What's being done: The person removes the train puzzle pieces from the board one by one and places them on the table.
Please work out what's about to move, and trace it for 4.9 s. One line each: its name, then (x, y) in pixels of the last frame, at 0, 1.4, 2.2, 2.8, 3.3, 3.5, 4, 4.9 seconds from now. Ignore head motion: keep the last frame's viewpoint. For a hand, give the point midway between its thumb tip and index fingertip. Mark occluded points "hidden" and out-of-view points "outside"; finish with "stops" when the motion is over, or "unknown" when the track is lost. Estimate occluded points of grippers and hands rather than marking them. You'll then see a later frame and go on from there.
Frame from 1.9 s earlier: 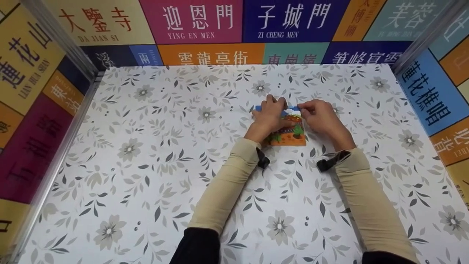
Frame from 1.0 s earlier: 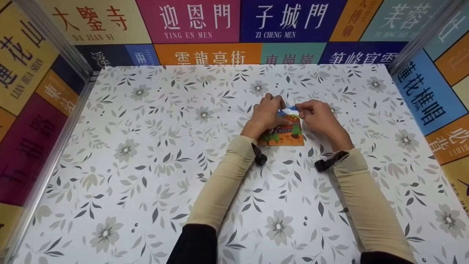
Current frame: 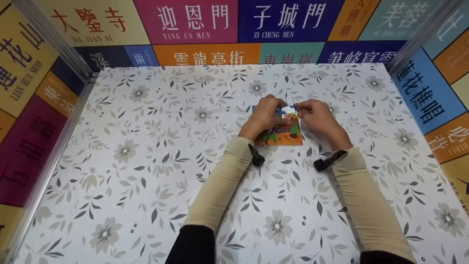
blue cloud corner puzzle piece with red tab: (288, 111) (274, 109) (239, 112) stops
left hand: (293, 110) (277, 106) (243, 108) (243, 108) (247, 103) (256, 106) (273, 109) (280, 115)

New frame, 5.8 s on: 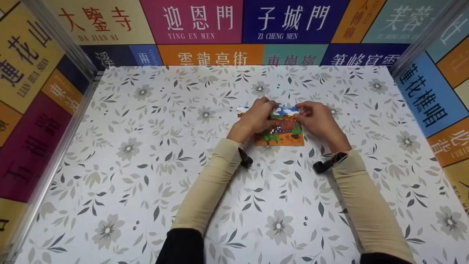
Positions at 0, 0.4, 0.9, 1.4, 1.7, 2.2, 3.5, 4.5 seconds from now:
blue cloud edge puzzle piece: (278, 111) (278, 111) (278, 111) (278, 111) (277, 111) (273, 111) (233, 105) (228, 111)
left hand: (284, 112) (283, 110) (283, 110) (284, 109) (282, 109) (280, 109) (236, 102) (229, 108)

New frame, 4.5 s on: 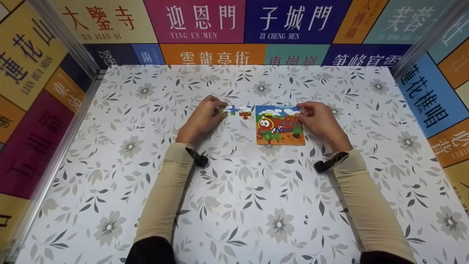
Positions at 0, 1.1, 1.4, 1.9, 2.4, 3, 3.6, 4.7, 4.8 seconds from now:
left hand: (231, 107) (242, 103) (256, 106) (266, 109) (268, 111) (271, 113) (271, 110) (269, 108) (268, 107)

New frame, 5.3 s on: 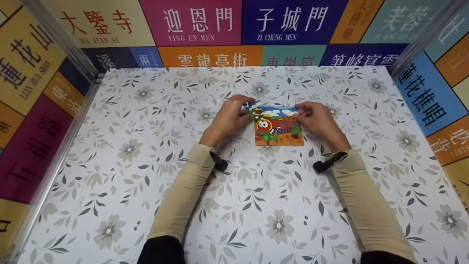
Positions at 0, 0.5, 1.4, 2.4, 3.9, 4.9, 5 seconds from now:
blue corner puzzle piece with train top: (255, 108) (246, 102) (222, 103) (213, 113) stops
left hand: (259, 104) (250, 99) (226, 100) (215, 109) (212, 108) (249, 110) (255, 111)

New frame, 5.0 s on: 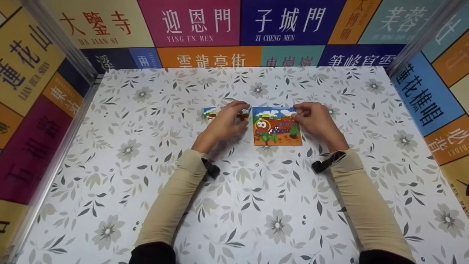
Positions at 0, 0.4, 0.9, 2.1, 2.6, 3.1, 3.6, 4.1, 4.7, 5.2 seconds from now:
red carriage and cactus puzzle piece: (292, 125) (292, 125) (292, 125) (292, 126) (292, 126) (290, 127) (289, 127) (287, 124) (262, 122) (245, 123)
left hand: (253, 111) (269, 114) (286, 117) (295, 123) (295, 122) (294, 122) (293, 122) (289, 119) (265, 117) (249, 121)

